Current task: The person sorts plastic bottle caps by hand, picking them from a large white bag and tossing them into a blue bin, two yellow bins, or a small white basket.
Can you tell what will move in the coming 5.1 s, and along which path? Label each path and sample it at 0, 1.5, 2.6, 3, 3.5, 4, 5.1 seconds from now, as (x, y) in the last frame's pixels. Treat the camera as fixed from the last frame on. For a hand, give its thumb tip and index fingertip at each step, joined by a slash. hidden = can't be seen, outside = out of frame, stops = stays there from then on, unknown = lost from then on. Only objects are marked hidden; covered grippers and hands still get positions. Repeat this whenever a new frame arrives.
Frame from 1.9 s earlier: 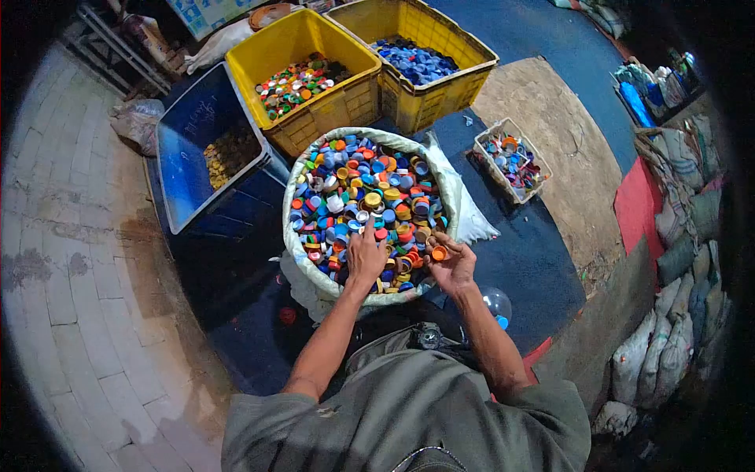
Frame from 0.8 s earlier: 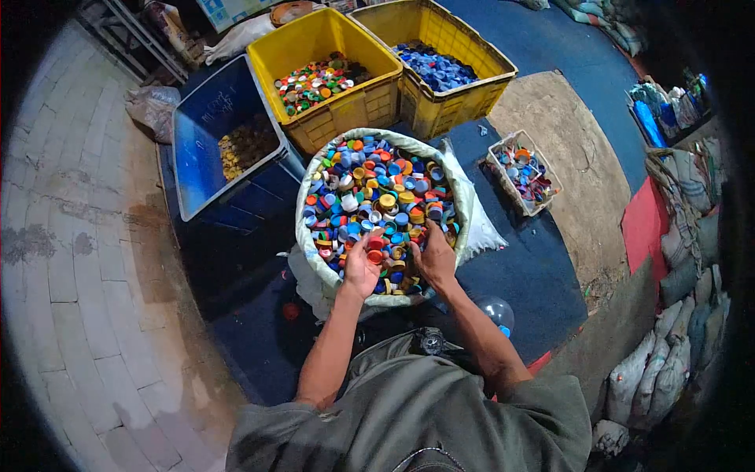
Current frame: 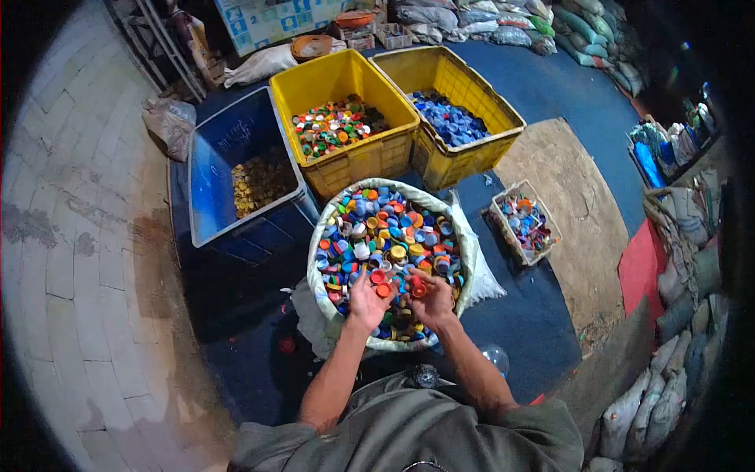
blue bottle caps: hidden hidden (334, 312) (335, 312) (350, 280) (362, 277) (346, 322)
pale blue bottle caps: hidden hidden (383, 269) (383, 269) (404, 306) (414, 319) hidden
left hand: (362, 270)/(383, 270) (359, 306)/(345, 292) (323, 312)/(332, 307) (325, 304)/(335, 301) (363, 286)/(350, 271) (367, 284)/(359, 262) (345, 310)/(344, 307)
right hand: (427, 275)/(413, 269) (427, 302)/(430, 315) (371, 292)/(381, 271) (369, 289)/(380, 269) (409, 307)/(411, 293) (417, 323)/(414, 309) (379, 280)/(385, 276)

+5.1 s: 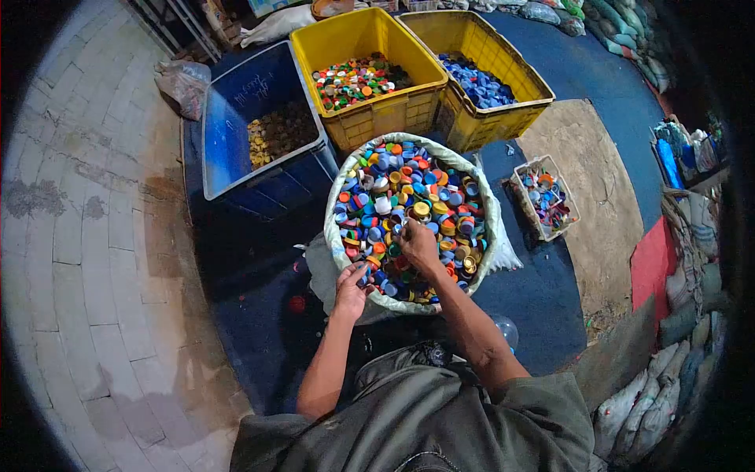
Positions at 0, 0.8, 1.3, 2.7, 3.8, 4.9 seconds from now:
blue bottle caps: (363, 280) (404, 251) (457, 203) hidden hidden hidden
pale blue bottle caps: hidden (452, 249) (493, 223) hidden hidden hidden
gold and orange bottle caps: (420, 210) (420, 210) (420, 210) (420, 210) (379, 254) hidden
left hand: (364, 266)/(362, 263) (399, 238)/(407, 236) (450, 193)/(457, 193) (427, 220)/(407, 198) (370, 253)/(379, 243) (409, 202)/(394, 186)
right hand: (400, 237)/(407, 233) (456, 239)/(449, 230) (503, 213)/(494, 206) (490, 254)/(490, 243) (439, 213)/(451, 192) (500, 250)/(484, 235)

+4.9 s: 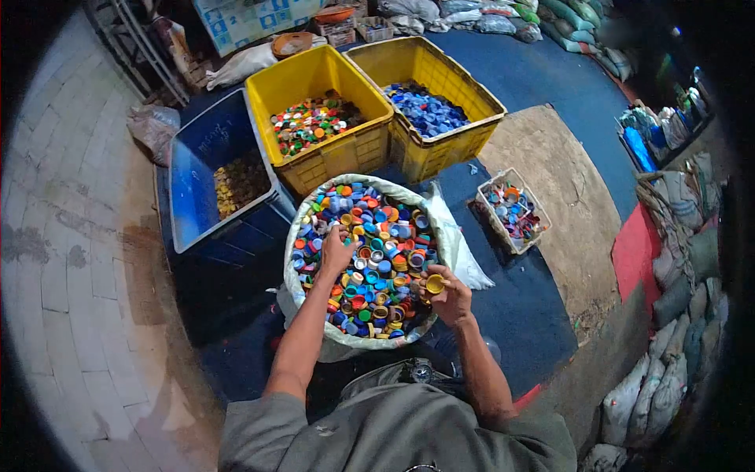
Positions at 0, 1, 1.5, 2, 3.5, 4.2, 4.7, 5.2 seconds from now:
gold and orange bottle caps: hidden (327, 286) (319, 298) (268, 264) hidden hidden hidden hidden
gold bottle caps: (434, 283) hidden hidden (307, 259) hidden hidden hidden hidden
large white bottle cap: (335, 248) (335, 248) (335, 248) hidden (321, 240) (302, 312) (327, 312) hidden
left hand: (359, 243)/(344, 229) (324, 269)/(329, 262) (315, 287)/(319, 281) (249, 256)/(265, 255) (327, 242)/(320, 242) (298, 316)/(300, 302) (327, 289)/(325, 290) (373, 261)/(374, 249)
right hand: (447, 281)/(432, 268) (382, 234)/(396, 222) (375, 231)/(390, 222) (303, 251)/(299, 253) (389, 296)/(390, 278) (356, 271)/(358, 256) (373, 282)/(371, 273) (429, 287)/(415, 286)

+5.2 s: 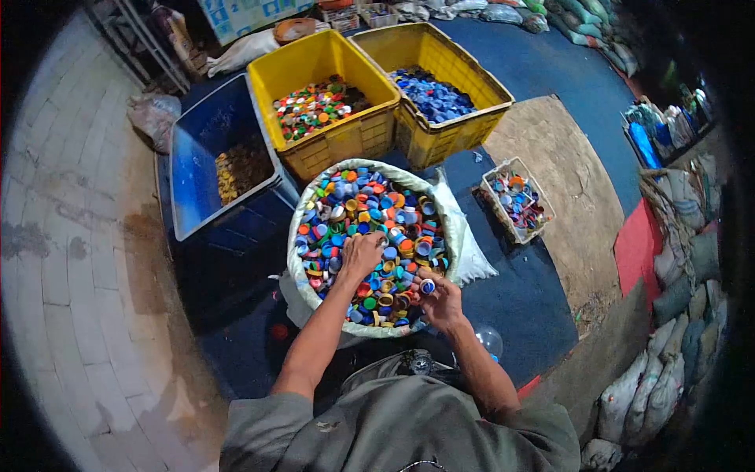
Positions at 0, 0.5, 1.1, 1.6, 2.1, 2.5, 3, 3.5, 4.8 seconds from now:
large white bottle cap: hidden hidden (334, 297) (346, 295) (350, 273) (319, 137) (330, 124) (341, 111) (341, 111)
small white bottle caps: (427, 286) hidden hidden hidden (385, 249) (336, 131) hidden hidden hidden
left hand: (379, 248)/(380, 236) (372, 241)/(367, 229) (320, 276)/(324, 266) (330, 274)/(342, 267) (327, 257)/(341, 256) (271, 139)/(302, 142) (298, 230)/(305, 229) (333, 260)/(332, 261) (369, 240)/(356, 221)
right hand: (436, 275)/(422, 274) (404, 269)/(412, 271) (383, 249)/(377, 238) (377, 249)/(376, 233) (393, 236)/(379, 234) (365, 127)/(344, 125) (404, 214)/(395, 203) (431, 263)/(425, 250) (436, 284)/(434, 273)

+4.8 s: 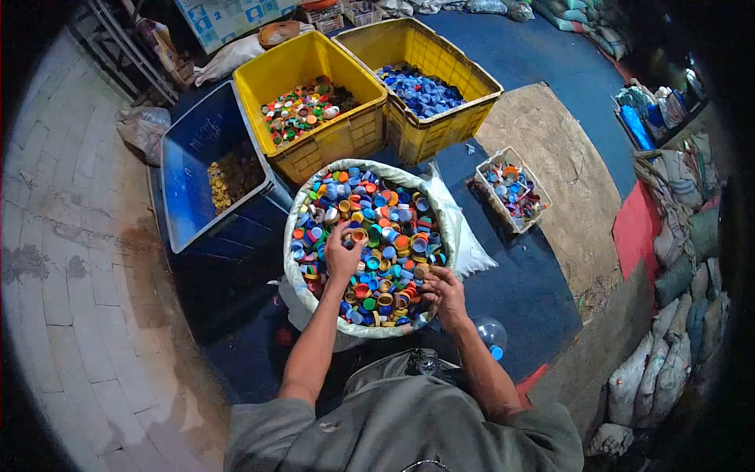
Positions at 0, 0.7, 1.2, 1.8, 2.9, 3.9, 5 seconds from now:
tan bottle caps: (356, 236) (344, 280) (348, 301) hidden hidden hidden (337, 304)
yellow bottle caps: hidden hidden hidden hidden (425, 284) hidden (404, 242)
left hand: (364, 240)/(349, 222) (331, 278)/(343, 265) (336, 283)/(347, 281) (370, 271)/(374, 265) (369, 283)/(364, 263) (387, 260)/(379, 254) (327, 289)/(339, 280)
right hand: (434, 280)/(432, 269) (400, 250)/(407, 224) (399, 249)/(404, 225) (379, 279)/(389, 244) (429, 272)/(419, 266) (419, 270)/(420, 262) (410, 248)/(405, 231)

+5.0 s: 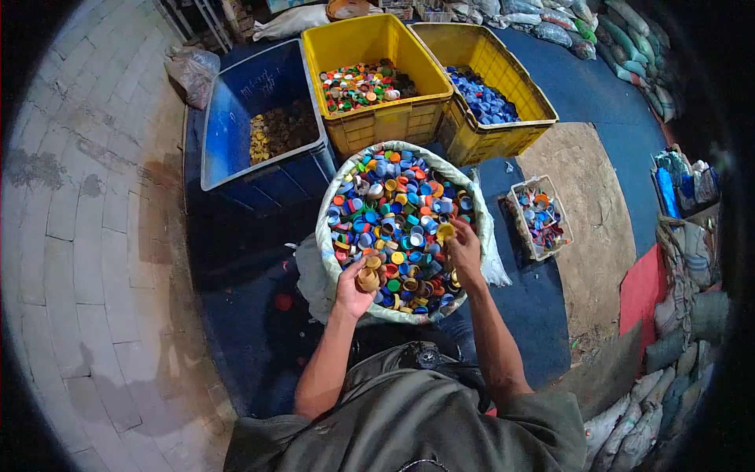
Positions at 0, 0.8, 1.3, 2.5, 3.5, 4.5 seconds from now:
tan bottle caps: (368, 276) (267, 135) hidden hidden hidden hidden
yellow bottle caps: (446, 232) (292, 123) hidden hidden hidden hidden
left hand: (363, 259)/(375, 253) (228, 150)/(265, 152) (308, 239)/(306, 233) (370, 244)/(357, 223) (377, 264)/(371, 242) (390, 292)/(377, 283)
right hand: (450, 240)/(449, 222) (324, 124)/(305, 130) (418, 250)/(405, 234) (437, 295)/(433, 277) (418, 258)/(420, 230) (453, 263)/(448, 250)

